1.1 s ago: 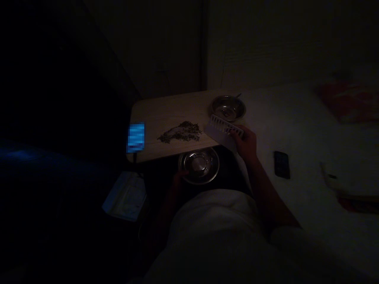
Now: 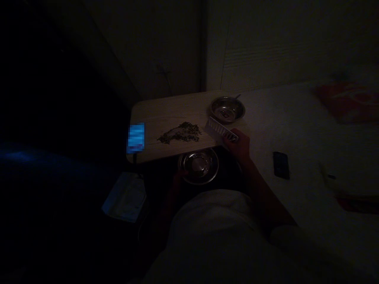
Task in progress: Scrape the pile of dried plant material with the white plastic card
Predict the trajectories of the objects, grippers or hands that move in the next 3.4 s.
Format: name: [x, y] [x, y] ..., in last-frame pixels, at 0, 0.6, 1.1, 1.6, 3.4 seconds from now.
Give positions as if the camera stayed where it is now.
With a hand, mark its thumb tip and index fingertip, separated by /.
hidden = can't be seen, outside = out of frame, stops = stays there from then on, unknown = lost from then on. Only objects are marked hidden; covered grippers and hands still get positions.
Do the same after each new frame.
white slotted plastic card: [220, 133] [219, 133] [218, 135] [219, 134] [216, 126]
right hand: [224, 138]/[226, 138] [221, 140]/[222, 140] [220, 142]/[221, 143] [222, 141]/[223, 142] [222, 130]/[223, 125]

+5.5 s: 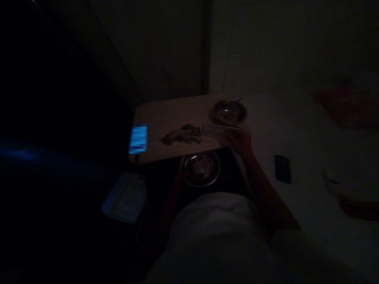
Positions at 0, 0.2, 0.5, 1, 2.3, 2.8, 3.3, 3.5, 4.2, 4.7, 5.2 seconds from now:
white slotted plastic card: [219, 133] [220, 134] [220, 134] [221, 136] [221, 142] [225, 137] [225, 138] [223, 132] [221, 134] [223, 137] [223, 140]
right hand: [226, 134]/[227, 131] [226, 135]/[227, 132] [227, 136]/[228, 133] [228, 138]/[229, 135] [229, 144]/[230, 142] [234, 141]/[236, 138] [231, 141]/[232, 138] [228, 135]/[230, 132] [227, 136]/[228, 133] [229, 139]/[231, 137] [229, 142]/[231, 140]

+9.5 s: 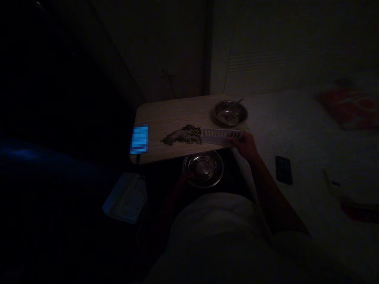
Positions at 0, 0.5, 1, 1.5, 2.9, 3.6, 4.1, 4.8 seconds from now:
white slotted plastic card: [221, 137] [220, 138] [220, 138] [220, 135] [223, 144] [223, 140] [229, 135] [224, 137]
right hand: [228, 139]/[229, 136] [227, 140]/[228, 138] [226, 140]/[227, 138] [225, 137]/[227, 135] [229, 146]/[231, 144] [230, 143]/[232, 141] [233, 140]/[237, 139] [225, 140]/[228, 141]

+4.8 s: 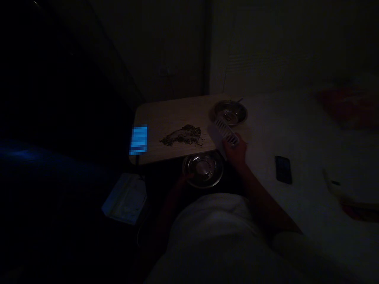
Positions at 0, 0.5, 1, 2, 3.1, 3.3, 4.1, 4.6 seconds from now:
white slotted plastic card: [223, 137] [218, 139] [212, 139] [204, 120] [220, 135] [220, 138] [218, 142] [220, 143]
right hand: [224, 140]/[227, 141] [220, 144]/[224, 145] [214, 145]/[218, 147] [208, 124]/[206, 120] [225, 138]/[223, 134] [225, 142]/[221, 138] [222, 147]/[220, 144] [224, 147]/[223, 144]

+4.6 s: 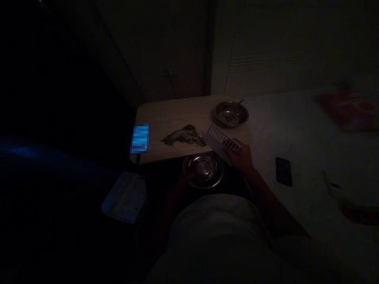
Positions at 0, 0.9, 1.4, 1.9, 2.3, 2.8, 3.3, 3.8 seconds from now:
white slotted plastic card: [221, 144] [225, 146] [224, 148] [228, 147] [229, 148] [230, 149] [229, 150] [227, 150]
right hand: [225, 148]/[224, 145] [228, 150]/[227, 148] [229, 152]/[229, 151] [231, 151]/[231, 149] stops

